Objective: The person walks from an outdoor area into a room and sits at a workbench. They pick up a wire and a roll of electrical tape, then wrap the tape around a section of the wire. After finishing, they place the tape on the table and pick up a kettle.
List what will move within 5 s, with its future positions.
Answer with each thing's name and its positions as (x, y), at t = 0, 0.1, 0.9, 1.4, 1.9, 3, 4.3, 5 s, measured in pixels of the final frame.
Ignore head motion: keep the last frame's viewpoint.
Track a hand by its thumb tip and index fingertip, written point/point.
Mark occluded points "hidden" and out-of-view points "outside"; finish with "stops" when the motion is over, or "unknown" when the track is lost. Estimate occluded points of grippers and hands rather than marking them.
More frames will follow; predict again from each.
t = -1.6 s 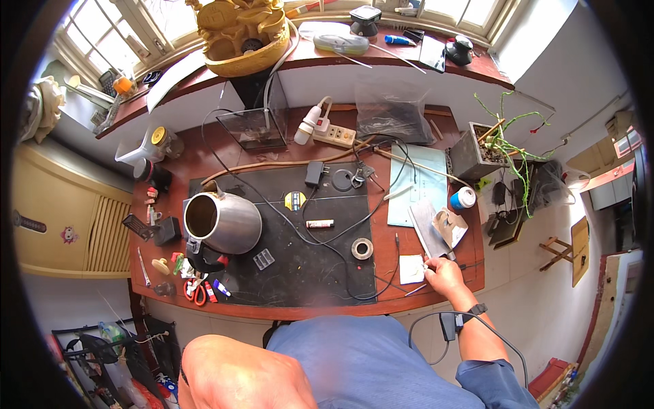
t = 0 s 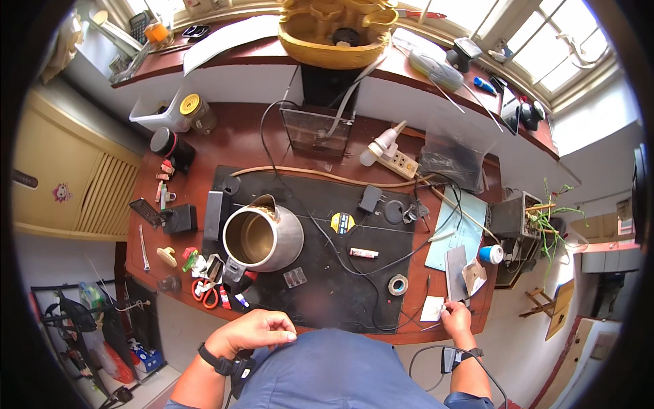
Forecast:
black wire with red alligator clip: (443, 309) (445, 309) (463, 309) (459, 308) (458, 309) (452, 308) (458, 312) (524, 321)
left hand: (293, 337)/(294, 337) (292, 333)/(288, 334) (286, 325)/(286, 325) (283, 323)/(285, 324) (282, 323)/(282, 324) (276, 319)/(275, 320) (288, 329)/(284, 327) (302, 327)/(299, 326)
right hand: (442, 312)/(445, 306) (443, 311)/(446, 306) (461, 312)/(463, 308) (458, 311)/(461, 309) (456, 313)/(459, 310) (451, 313)/(453, 308) (457, 317)/(460, 311) (525, 325)/(526, 316)

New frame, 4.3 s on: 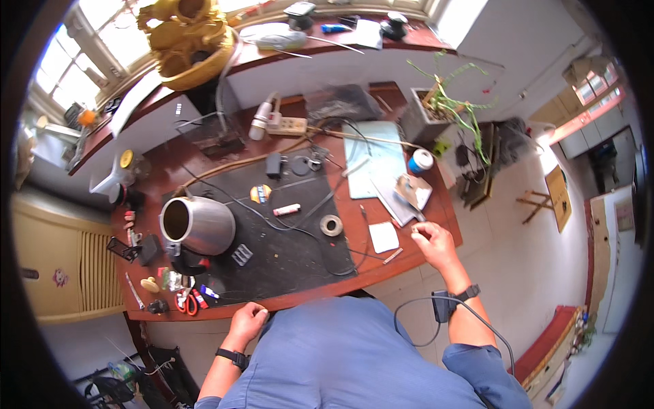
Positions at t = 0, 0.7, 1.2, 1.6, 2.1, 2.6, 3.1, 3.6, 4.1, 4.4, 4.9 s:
black wire with red alligator clip: (414, 231) (493, 207) (573, 216) (315, 272) (371, 274) (456, 241) (470, 240) (463, 237) (428, 248) (419, 248) (406, 252)
left hand: (266, 311)/(264, 312) (274, 303)/(273, 304) (321, 265)/(319, 257) (420, 261)/(416, 237) (361, 272)/(370, 280) (268, 190)/(300, 193) (202, 174)/(221, 167) (356, 190)/(354, 199) (379, 187)/(370, 186) (372, 232)/(359, 220) (338, 276)/(329, 268)
right hand: (415, 236)/(417, 229) (494, 210)/(492, 202) (569, 206)/(561, 175) (353, 315)/(360, 273) (395, 293)/(395, 260) (519, 254)/(517, 250) (555, 255)/(547, 254) (534, 227)/(525, 227) (481, 202)/(471, 204) (435, 225)/(431, 223) (417, 227)/(414, 227)

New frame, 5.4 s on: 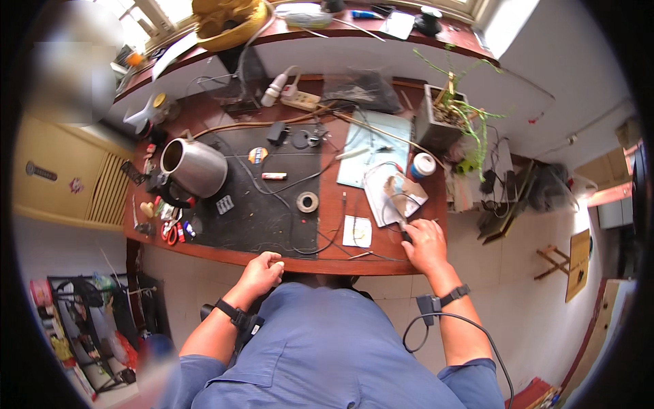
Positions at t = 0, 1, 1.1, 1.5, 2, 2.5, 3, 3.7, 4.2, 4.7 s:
stainless steel kettle: (193, 168) (192, 168) (193, 167) (187, 167) (187, 171) (379, 272) (492, 347) (544, 338) (575, 335) (596, 313)
left hand: (281, 262)/(279, 257) (188, 199)/(180, 192) (189, 198)/(183, 194) (184, 196)/(181, 191) (155, 204)/(155, 188) (311, 270)/(325, 255) (479, 336)/(483, 329) (543, 331)/(542, 325) (574, 331)/(574, 328) (594, 311)/(594, 309)
right hand: (407, 244)/(408, 228) (376, 287)/(384, 272) (374, 287)/(382, 272) (369, 281)/(377, 268) (369, 285)/(377, 274) (413, 334)/(419, 327) (432, 390)/(435, 387) outside (522, 395)/(518, 394) (547, 373)/(544, 373)

